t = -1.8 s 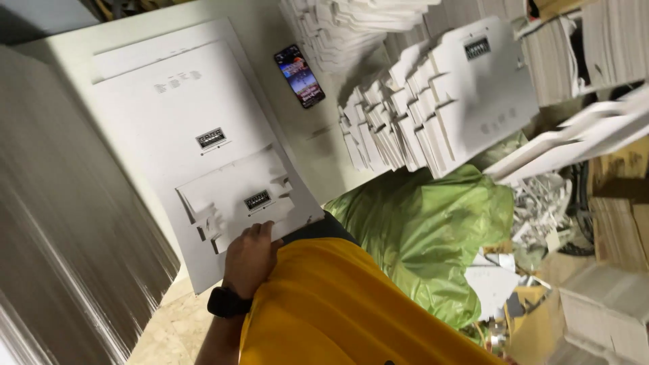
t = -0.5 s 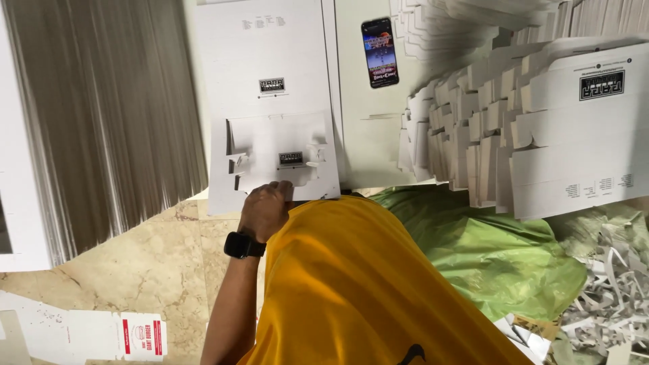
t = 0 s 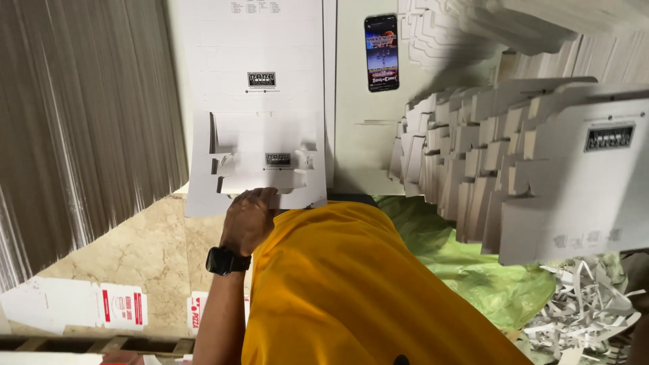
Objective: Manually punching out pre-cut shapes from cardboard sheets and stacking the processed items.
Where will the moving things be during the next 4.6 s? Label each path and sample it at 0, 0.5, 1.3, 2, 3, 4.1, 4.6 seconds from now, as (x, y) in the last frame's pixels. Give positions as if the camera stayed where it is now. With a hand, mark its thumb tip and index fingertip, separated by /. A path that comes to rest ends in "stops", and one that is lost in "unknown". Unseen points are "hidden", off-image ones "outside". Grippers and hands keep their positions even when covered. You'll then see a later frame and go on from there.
stack of white die-cut cardboard sheets: (259, 96) (265, 98) (264, 102) (265, 103) (263, 98) (350, 198) (387, 117)
bundle of white cardboard box blanks: (588, 169) (585, 161) (571, 143) (572, 138) (599, 190) (587, 181) (587, 181)
left hand: (274, 210)/(275, 194) (282, 217)/(283, 202) (282, 217)/(287, 203) (280, 216)/(287, 203) (282, 215)/(285, 202) outside/(272, 267) outside/(353, 284)

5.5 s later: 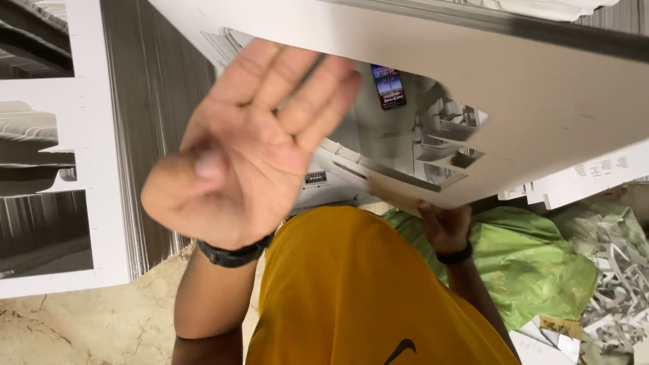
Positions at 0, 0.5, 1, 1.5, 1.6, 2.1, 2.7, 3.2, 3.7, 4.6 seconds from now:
stack of white die-cut cardboard sheets: (487, 86) (340, 162) (310, 134) (326, 137) (336, 142) (339, 143) (326, 149) (331, 119) (317, 118) (292, 127)
left hand: (230, 168)/(278, 43) (295, 179)/(298, 148) (345, 177)/(341, 162) (332, 169)/(327, 152) (332, 169)/(326, 151) (335, 169)/(329, 153) (335, 167)/(330, 162) (320, 130)/(314, 121) (298, 110)/(299, 112) (257, 174)/(246, 165)
right hand: (421, 202)/(425, 197) (432, 227)/(446, 242) (383, 189)/(394, 203) (400, 204)/(405, 182) (432, 218)/(442, 198) (443, 225)/(457, 204) (414, 218)/(424, 204) (406, 191)/(421, 184) (378, 189)/(380, 190) (347, 176)/(350, 176)

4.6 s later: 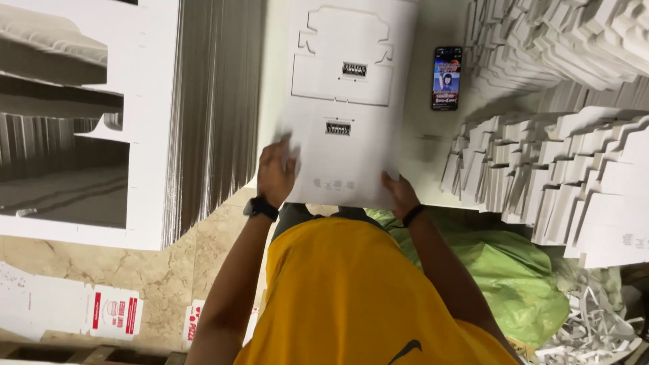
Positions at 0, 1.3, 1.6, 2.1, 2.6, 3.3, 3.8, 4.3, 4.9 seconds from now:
left hand: (298, 151)/(288, 137) (295, 165)/(284, 163) (295, 165)/(282, 161) (294, 167)/(282, 164) (288, 162)/(282, 155) (290, 167)/(274, 174) (293, 171)/(284, 178) (284, 188)/(289, 180) (282, 195)/(301, 191)
right hand: (382, 171)/(383, 170) (307, 175)/(314, 186) (288, 180)/(303, 189) (286, 177)/(298, 185) (282, 164)/(295, 179) (289, 161)/(294, 174) (305, 181)/(308, 174) (291, 175)/(303, 186) (323, 187)/(336, 195)

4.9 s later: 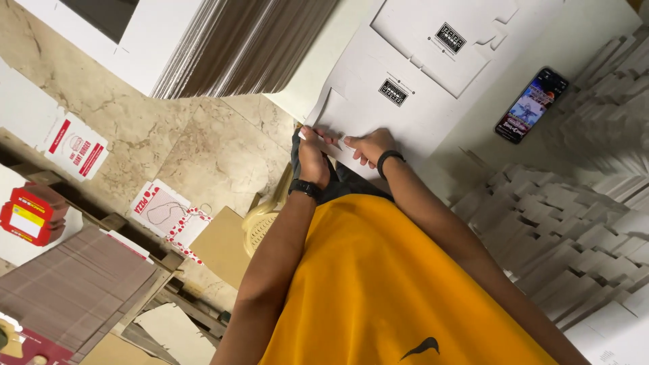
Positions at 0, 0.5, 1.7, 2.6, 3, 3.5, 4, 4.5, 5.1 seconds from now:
stack of white die-cut cardboard sheets: (416, 73) (416, 68) (411, 64) (397, 73) (397, 71) (400, 73) stops
left hand: (302, 126)/(323, 133) (320, 132)/(330, 143) (311, 118)/(302, 124) (376, 180)/(421, 145) (371, 166)/(421, 140) (385, 175)/(421, 131) (382, 158)/(417, 129) (378, 125)/(392, 99) (338, 72)/(329, 54)
right hand: (347, 142)/(355, 158) (339, 140)/(355, 155) (409, 157)/(403, 163) (394, 187)/(378, 183) (392, 187)/(376, 183) (396, 175)/(385, 186) (384, 152)/(383, 172) (391, 170)/(392, 182) (387, 177)/(407, 176)

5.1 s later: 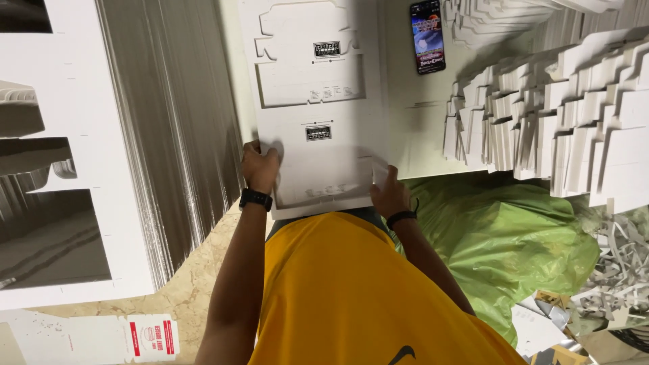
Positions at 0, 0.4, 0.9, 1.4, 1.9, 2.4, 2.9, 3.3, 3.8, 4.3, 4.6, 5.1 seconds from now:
left hand: (274, 150)/(259, 142) (285, 147)/(264, 130) (316, 121)/(311, 97) (327, 127)/(327, 110) (328, 116)/(329, 109) (329, 112)/(325, 117) (328, 108)/(324, 115) (338, 99)/(332, 109) (336, 120)/(335, 124) (331, 122)/(336, 108) (334, 140)/(344, 129) (340, 125)/(337, 104)
right hand: (372, 186)/(386, 170) (382, 185)/(397, 168) (380, 184)/(398, 167) (337, 125)/(333, 146) (331, 119)/(326, 141) (332, 121)/(325, 140) (332, 123)/(325, 140) (332, 123)/(325, 138) (332, 126)/(327, 140) (333, 126)/(324, 139) (331, 137)/(327, 143) (366, 127)/(367, 143)

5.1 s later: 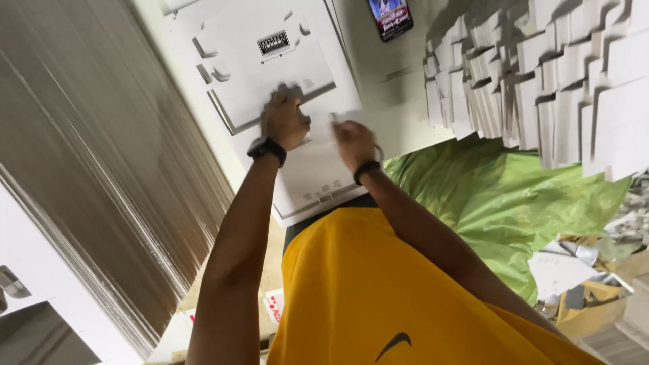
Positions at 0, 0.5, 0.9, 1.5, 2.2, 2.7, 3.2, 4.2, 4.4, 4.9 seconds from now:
left hand: (308, 124)/(300, 103) (331, 127)/(275, 112) (332, 130)/(266, 117) (346, 141)/(283, 118) (350, 141)/(281, 124) (349, 142)/(281, 122) (348, 140)/(278, 123) (341, 148)/(280, 124) (351, 165)/(298, 121) (356, 166)/(306, 118)
right hand: (332, 125)/(339, 139) (347, 120)/(355, 119) (344, 121)/(357, 127) (361, 139)/(367, 126) (358, 146)/(366, 140) (349, 151)/(370, 148) (346, 159)/(365, 163) (347, 150)/(359, 146) (347, 149)/(360, 141) (351, 147)/(362, 156)

